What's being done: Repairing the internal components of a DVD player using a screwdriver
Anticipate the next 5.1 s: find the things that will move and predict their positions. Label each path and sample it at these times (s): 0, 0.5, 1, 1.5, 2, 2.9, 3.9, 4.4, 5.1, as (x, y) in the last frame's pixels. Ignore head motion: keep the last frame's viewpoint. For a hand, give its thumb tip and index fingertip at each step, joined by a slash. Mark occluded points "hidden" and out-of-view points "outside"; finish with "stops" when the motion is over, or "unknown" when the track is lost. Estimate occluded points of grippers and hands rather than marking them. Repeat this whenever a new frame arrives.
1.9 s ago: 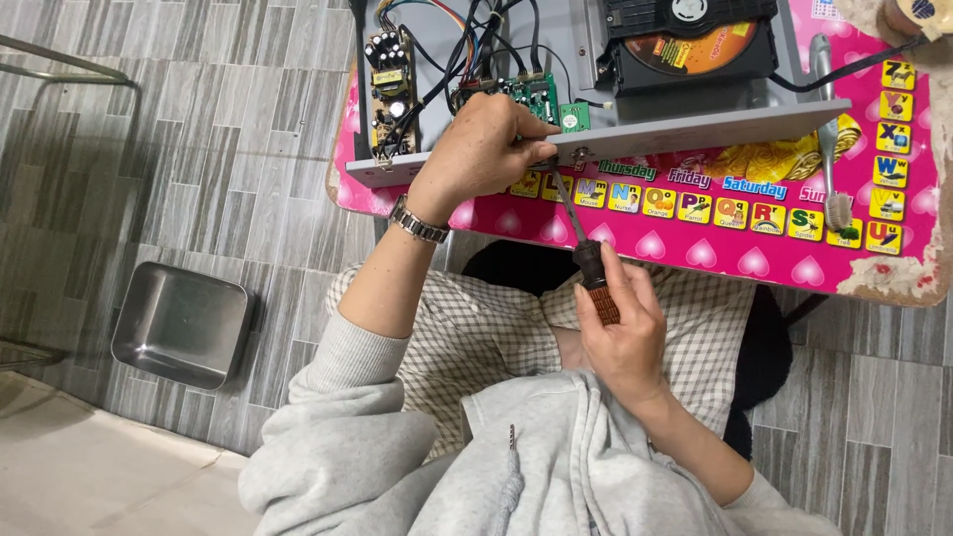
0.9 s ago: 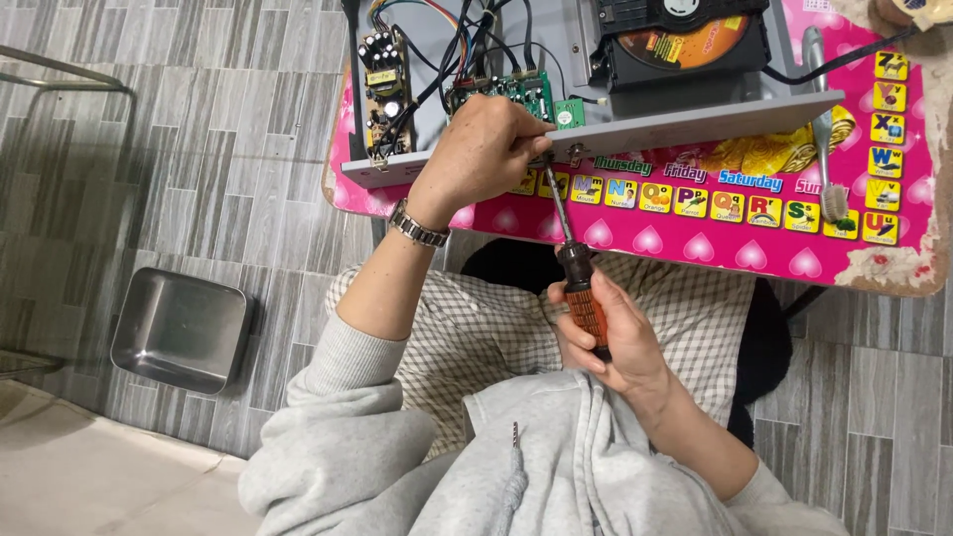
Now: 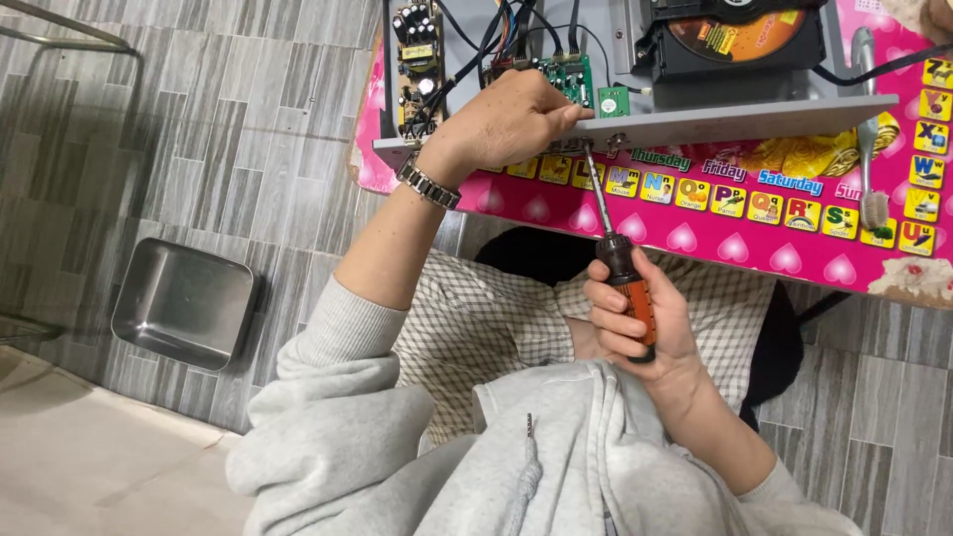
screwdriver with orange and black handle: (615, 255) (622, 252) (616, 251) (625, 246) (614, 252) (573, 257) (574, 256) (579, 255) (586, 260)
left hand: (580, 112)/(563, 133) (579, 108)/(566, 126) (569, 107)/(575, 115) (572, 111)/(575, 117) (587, 119)/(579, 113) (574, 305)/(551, 270) (593, 274)/(568, 277) (592, 272)/(579, 275) (586, 269)/(595, 285)
right hand: (641, 253)/(611, 271) (642, 245)/(609, 270) (634, 245)/(593, 263) (620, 247)/(604, 244) (636, 224)/(590, 257) (647, 138)/(631, 122) (633, 134)/(623, 122) (638, 141)/(622, 130) (629, 141)/(593, 131)

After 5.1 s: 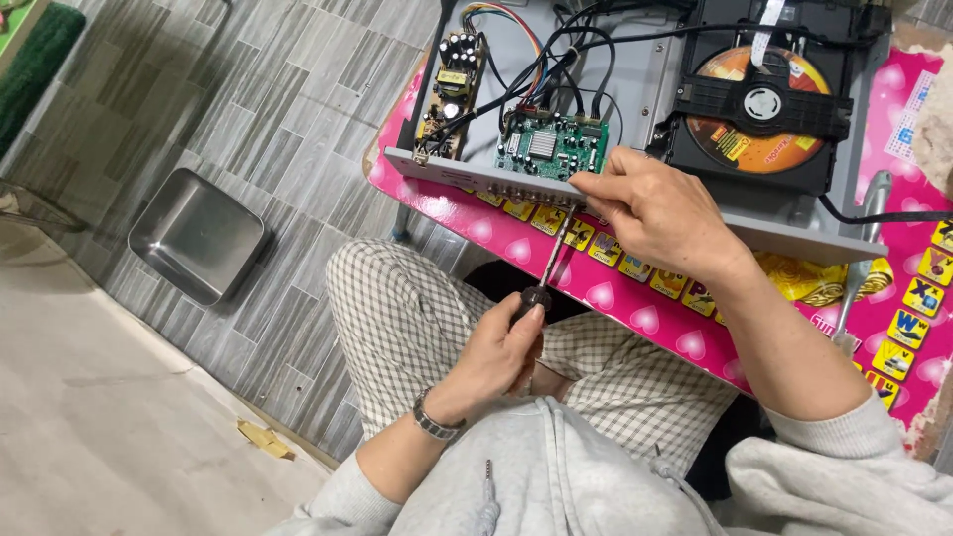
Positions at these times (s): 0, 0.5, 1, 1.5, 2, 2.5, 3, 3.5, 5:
left hand: (533, 307)/(539, 325) (532, 309)/(517, 314) (513, 290)/(535, 312) (523, 323)/(527, 299) (543, 311)/(536, 306) (526, 282)/(553, 312) (521, 277)/(557, 315) (533, 286)/(561, 307) (542, 322)/(556, 307)

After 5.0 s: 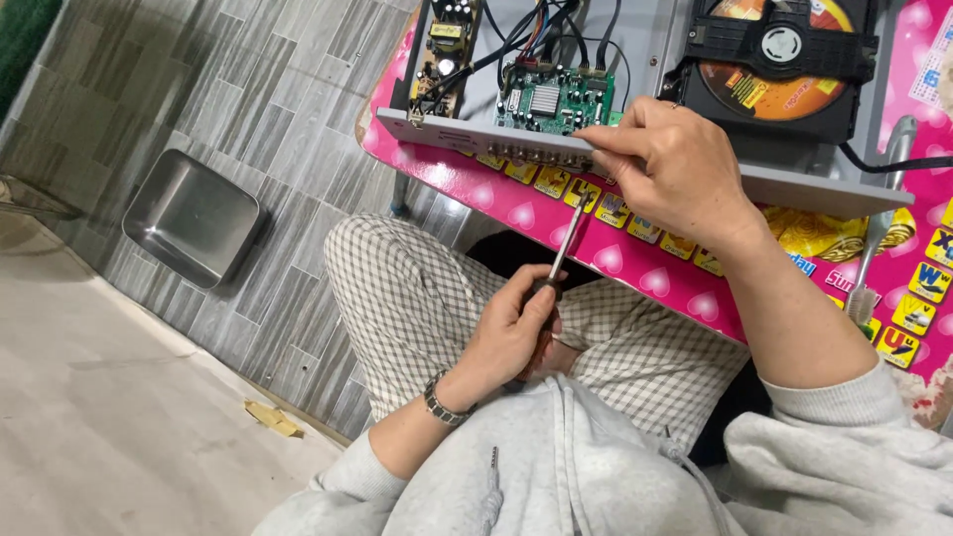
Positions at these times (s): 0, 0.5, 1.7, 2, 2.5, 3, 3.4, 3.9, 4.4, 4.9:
screwdriver with orange and black handle: (546, 287) (549, 270) (537, 263) (542, 258) (551, 267) stops
left hand: (548, 293)/(563, 277) (554, 266)/(567, 254) (554, 271)/(538, 246) (560, 268)/(535, 256) (548, 259)/(559, 262) (531, 249)/(563, 260) (526, 241)/(570, 259) (532, 242)/(556, 267) (532, 242)/(564, 259) (534, 284)/(564, 314)
right hand: (601, 150)/(584, 140) (600, 149)/(583, 140) (595, 150)/(579, 141) (596, 150)/(582, 142) (597, 149)/(584, 144) (597, 148)/(586, 142) (611, 182)/(576, 162) (580, 192)/(580, 179) (574, 222)/(550, 229) (562, 219)/(554, 237)

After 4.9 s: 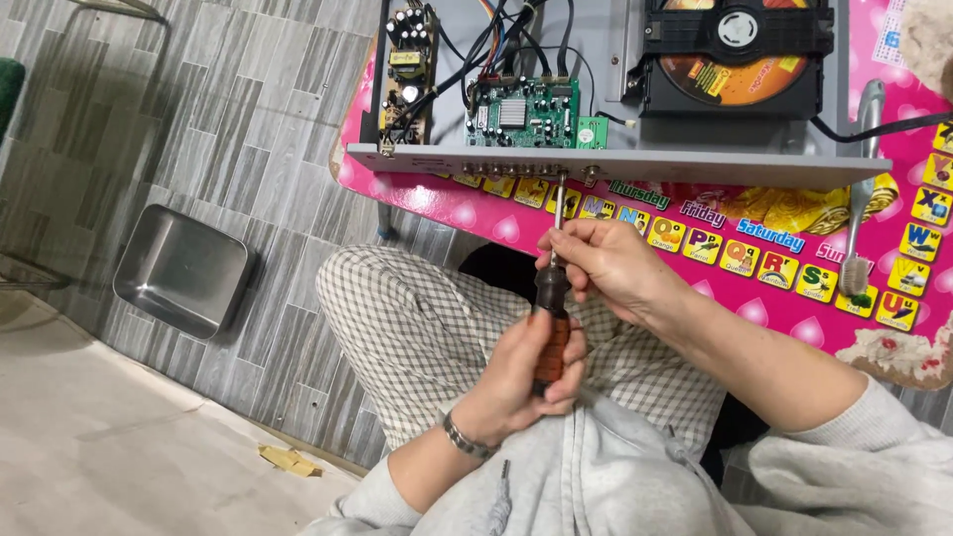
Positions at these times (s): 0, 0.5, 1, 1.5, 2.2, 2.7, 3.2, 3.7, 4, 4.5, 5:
screwdriver with orange and black handle: (552, 283) (553, 279) (553, 278) (555, 281) (555, 279) (556, 278) (550, 283) (550, 274) (544, 275) (548, 282) (534, 273)
left hand: (534, 299)/(569, 323) (530, 296)/(563, 307) (555, 335)/(555, 322) (542, 333)/(561, 331) (541, 332)/(553, 331) (535, 332)/(570, 331) (512, 318)/(565, 344) (534, 330)/(546, 328) (524, 322)/(546, 320) (520, 322)/(555, 335) (507, 309)/(518, 309)
right hand: (552, 228)/(546, 247) (548, 225)/(551, 244) (549, 230)/(541, 240) (550, 230)/(556, 244) (552, 225)/(560, 240) (559, 224)/(555, 233) (554, 231)/(538, 235) (547, 223)/(557, 242) (557, 225)/(545, 231) (559, 223)/(546, 229) (550, 206)/(563, 228)

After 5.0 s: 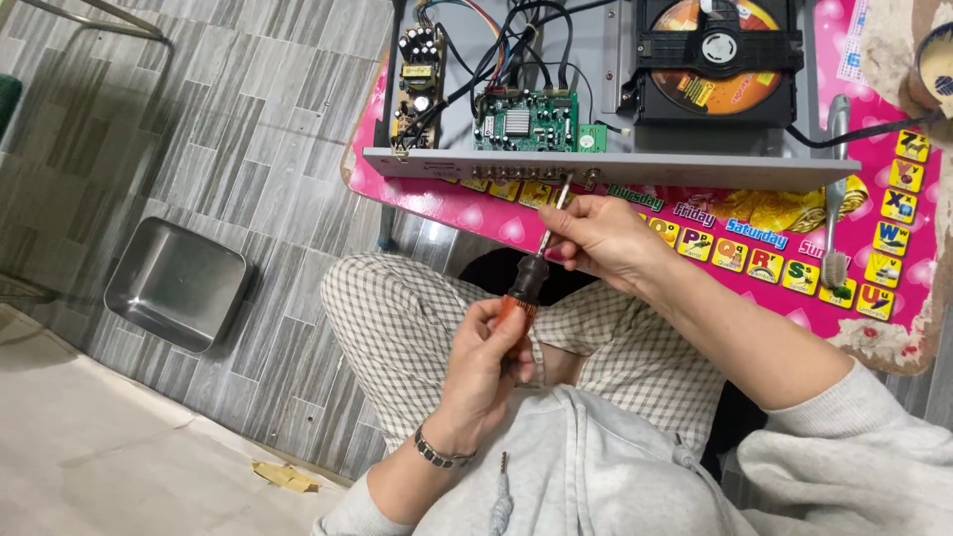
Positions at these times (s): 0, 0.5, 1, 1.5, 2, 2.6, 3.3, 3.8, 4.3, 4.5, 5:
screwdriver with orange and black handle: (532, 274) (546, 287) (548, 289) (554, 289) (548, 286) (547, 282) (527, 277) (503, 303) (482, 300) (477, 298) (485, 301)
left hand: (506, 307)/(516, 308) (542, 335)/(544, 322) (546, 336)/(545, 319) (541, 326)/(559, 317) (539, 328)/(549, 330) (503, 308)/(548, 323) (492, 303)/(525, 317) (474, 336)/(486, 343) (455, 336)/(473, 334) (451, 335)/(470, 334) (459, 337)/(474, 334)
right hand: (546, 210)/(558, 231) (554, 224)/(535, 231) (558, 221)/(535, 228) (561, 219)/(540, 222) (559, 216)/(548, 223) (553, 218)/(544, 230) (584, 180)/(564, 192) (578, 200)/(585, 197) (568, 178)/(582, 184) (576, 178)/(583, 184) (582, 183)/(582, 184)

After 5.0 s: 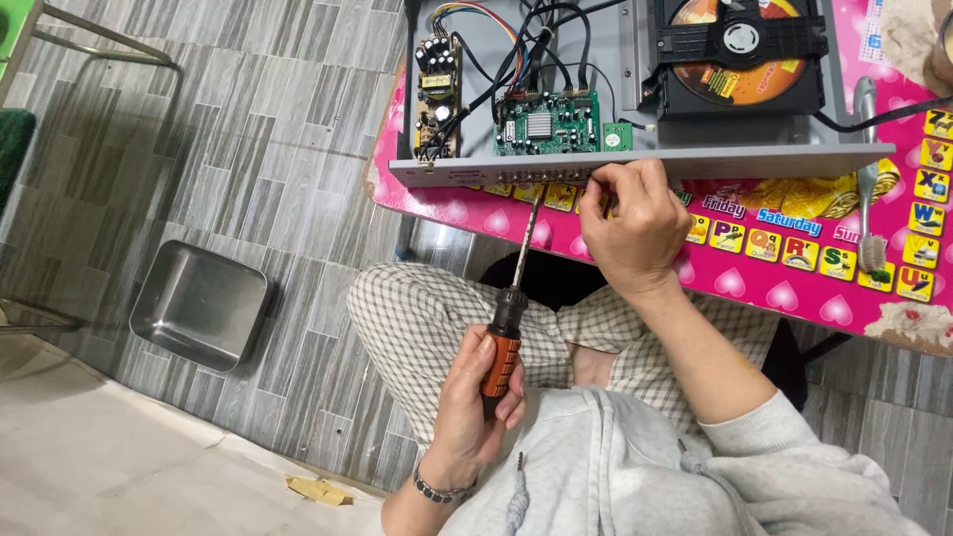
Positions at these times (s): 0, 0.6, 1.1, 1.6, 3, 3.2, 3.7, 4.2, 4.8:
screwdriver with orange and black handle: (511, 304) (530, 303) (550, 285) (558, 281) (556, 276) (559, 277) (568, 278) (573, 276) (562, 279)
left hand: (487, 341)/(502, 337) (505, 339)/(517, 338) (527, 318)/(538, 319) (555, 318)/(547, 306) (574, 304)/(542, 284) (576, 301)/(544, 280) (590, 302)/(563, 292) (564, 289)/(589, 299) (538, 280)/(579, 305)
right hand: (602, 180)/(603, 181) (641, 211)/(624, 205) (611, 160)/(603, 154) (609, 158)/(603, 157) (585, 135)/(610, 148) (586, 136)/(619, 155) (583, 133)/(615, 165) (579, 139)/(617, 164) (578, 145)/(608, 169)

